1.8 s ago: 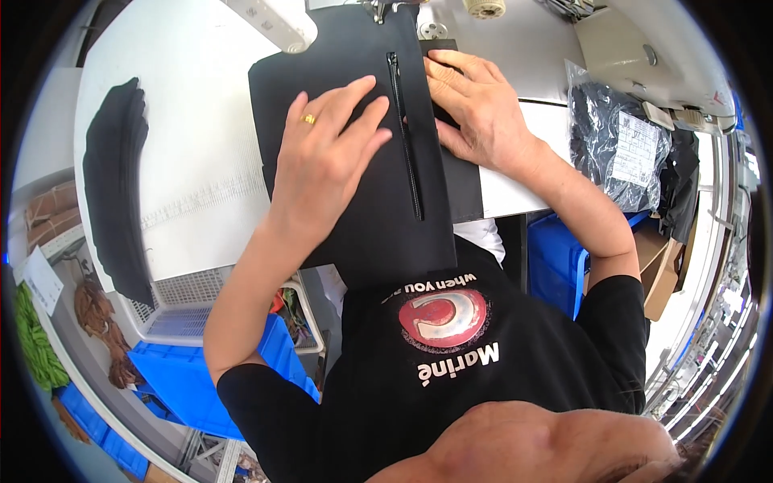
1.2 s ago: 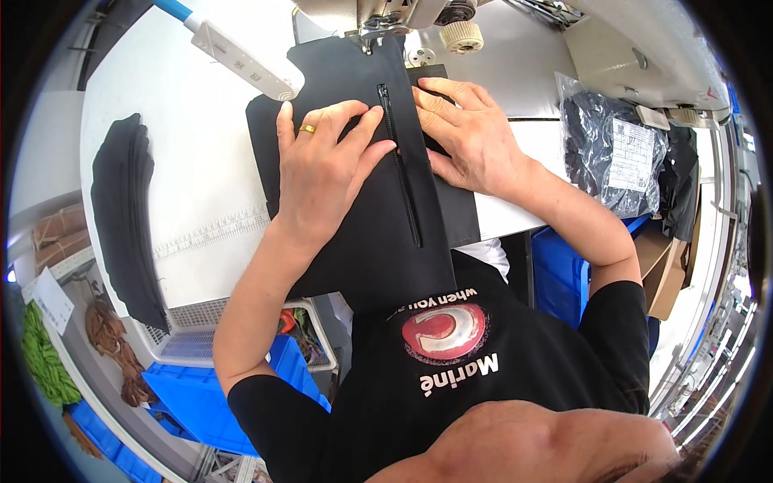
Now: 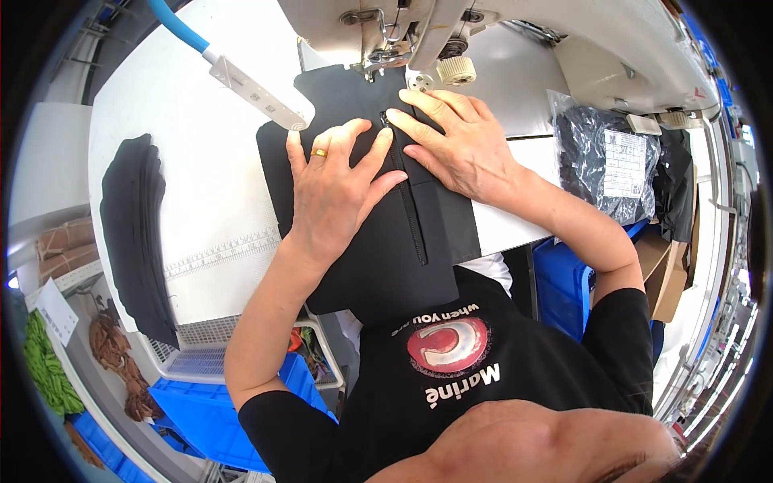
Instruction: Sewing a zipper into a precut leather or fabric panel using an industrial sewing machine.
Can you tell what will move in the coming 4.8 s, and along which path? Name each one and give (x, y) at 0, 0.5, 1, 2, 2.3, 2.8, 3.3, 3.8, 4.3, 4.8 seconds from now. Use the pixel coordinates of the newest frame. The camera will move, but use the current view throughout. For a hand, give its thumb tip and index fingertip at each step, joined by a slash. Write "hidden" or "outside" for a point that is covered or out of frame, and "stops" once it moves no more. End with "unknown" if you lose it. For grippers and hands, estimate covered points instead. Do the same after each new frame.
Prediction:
black panel with zipper: (372, 200) (370, 199) (369, 177) (374, 174) stops
left hand: (396, 179)/(385, 135) (392, 177)/(383, 135) (388, 145)/(381, 104) (390, 138)/(373, 103) (388, 138)/(373, 103) (392, 141)/(375, 102) (389, 137)/(374, 102) (391, 137)/(376, 100) (392, 134)/(378, 97) (399, 145)/(382, 107)
right hand: (410, 149)/(395, 115) (409, 156)/(401, 120) (405, 135)/(402, 95) unknown

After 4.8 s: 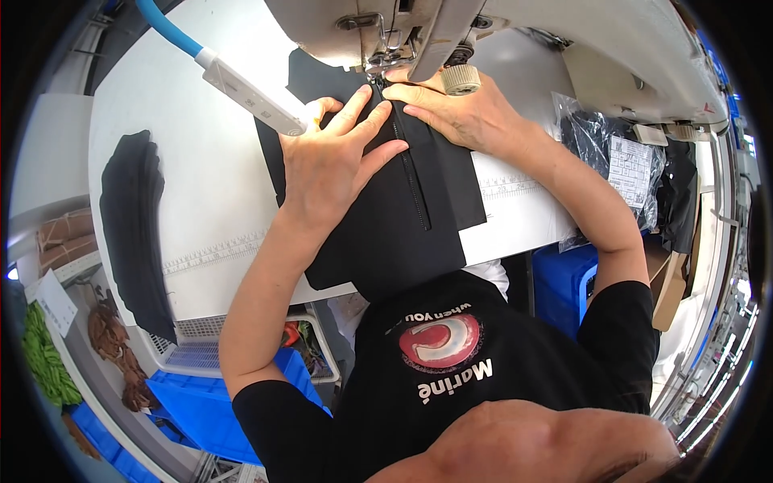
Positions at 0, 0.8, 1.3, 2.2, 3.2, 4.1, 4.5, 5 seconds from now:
black panel with zipper: (373, 173) (368, 165) (367, 161) (363, 159) (354, 134) (363, 157) stops
left hand: (399, 147)/(383, 108) (390, 136)/(376, 102) (387, 133)/(376, 102) (419, 280)/(408, 213) (385, 184)/(370, 164) (384, 252)/(402, 223) (393, 252)/(408, 220) (416, 234)/(393, 190)
right hand: (407, 113)/(397, 92) (405, 106)/(402, 88) (414, 109)/(408, 94) (456, 235)/(427, 219) (431, 219)/(416, 206) (433, 264)/(430, 248) (436, 263)/(435, 249) (434, 229)/(412, 206)

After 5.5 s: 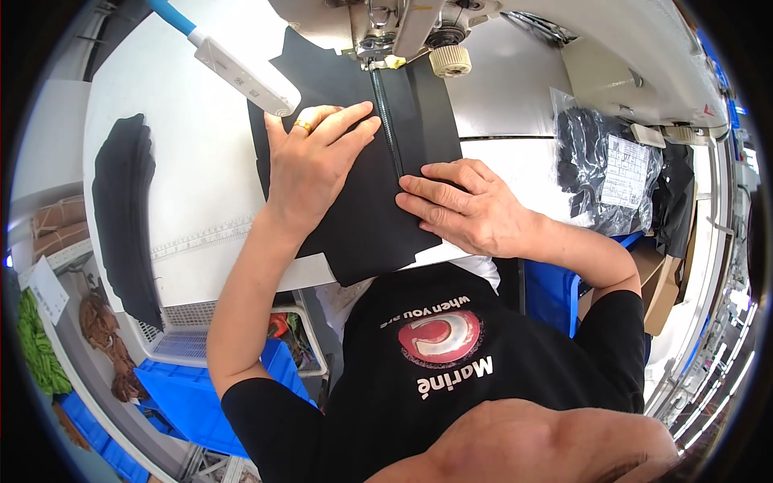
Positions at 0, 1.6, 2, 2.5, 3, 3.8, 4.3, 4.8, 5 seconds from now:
black panel with zipper: (355, 145) (343, 115) (338, 100) (334, 80) (321, 56) (351, 32) (328, 35) (319, 62) (315, 67)
left hand: (369, 143)/(367, 117) (366, 113)/(355, 81) (362, 113)/(360, 84) (377, 135)/(372, 104) (379, 106)/(372, 81) (404, 115)/(399, 91) (407, 120)/(394, 85) (359, 116)/(374, 88) (376, 117)/(371, 90)
right hand: (429, 223)/(406, 200) (416, 170)/(391, 141) (411, 152)/(382, 119) (399, 128)/(384, 99) (416, 109)/(399, 89) (459, 55)/(453, 65) (457, 70)/(440, 59) (680, 143)/(690, 125) (725, 129)/(728, 121)

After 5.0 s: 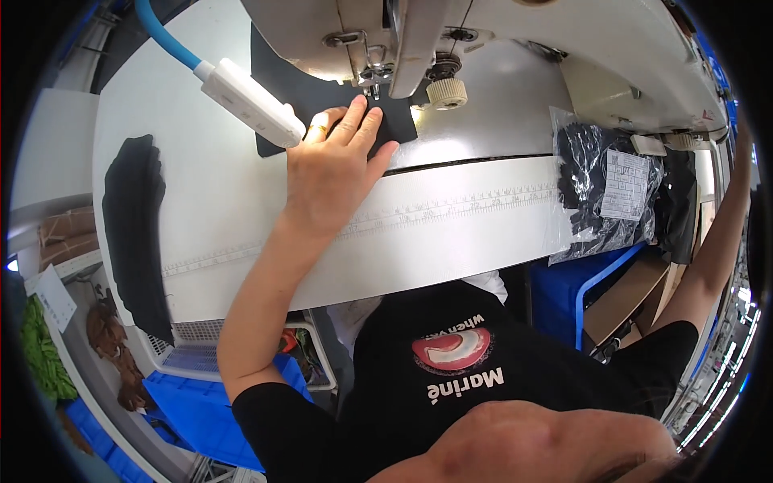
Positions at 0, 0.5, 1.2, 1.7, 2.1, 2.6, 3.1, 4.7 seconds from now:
black panel with zipper: (319, 92) (313, 95) (311, 91) (309, 92) (309, 91) (360, 108) (454, 97) (414, 160)
left hand: (379, 140)/(374, 114) (384, 140)/(371, 107) (386, 141)/(374, 110) (387, 139)/(376, 107) (384, 138)/(374, 107) (444, 143)/(437, 106) (330, 140)/(341, 107) (376, 214)/(388, 193)

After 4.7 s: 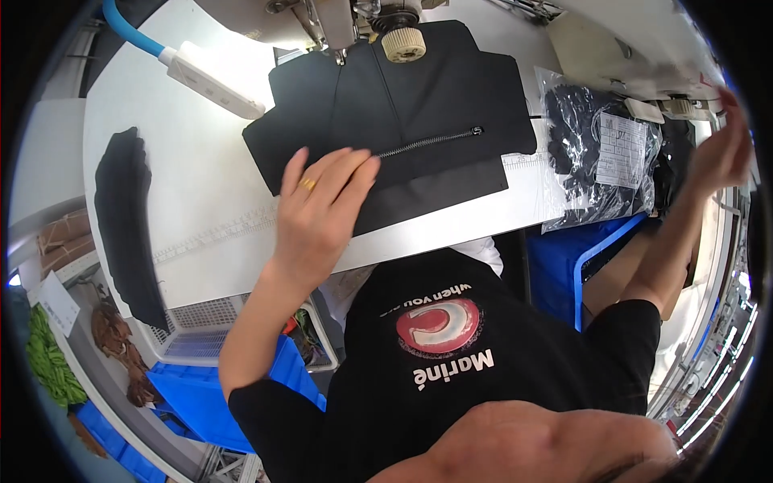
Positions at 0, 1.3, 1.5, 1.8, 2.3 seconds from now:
left hand: (357, 184)/(366, 161) (381, 159)/(392, 147) (380, 162)/(398, 144) stops
right hand: (685, 103)/(681, 76) (415, 132)/(429, 130) stops

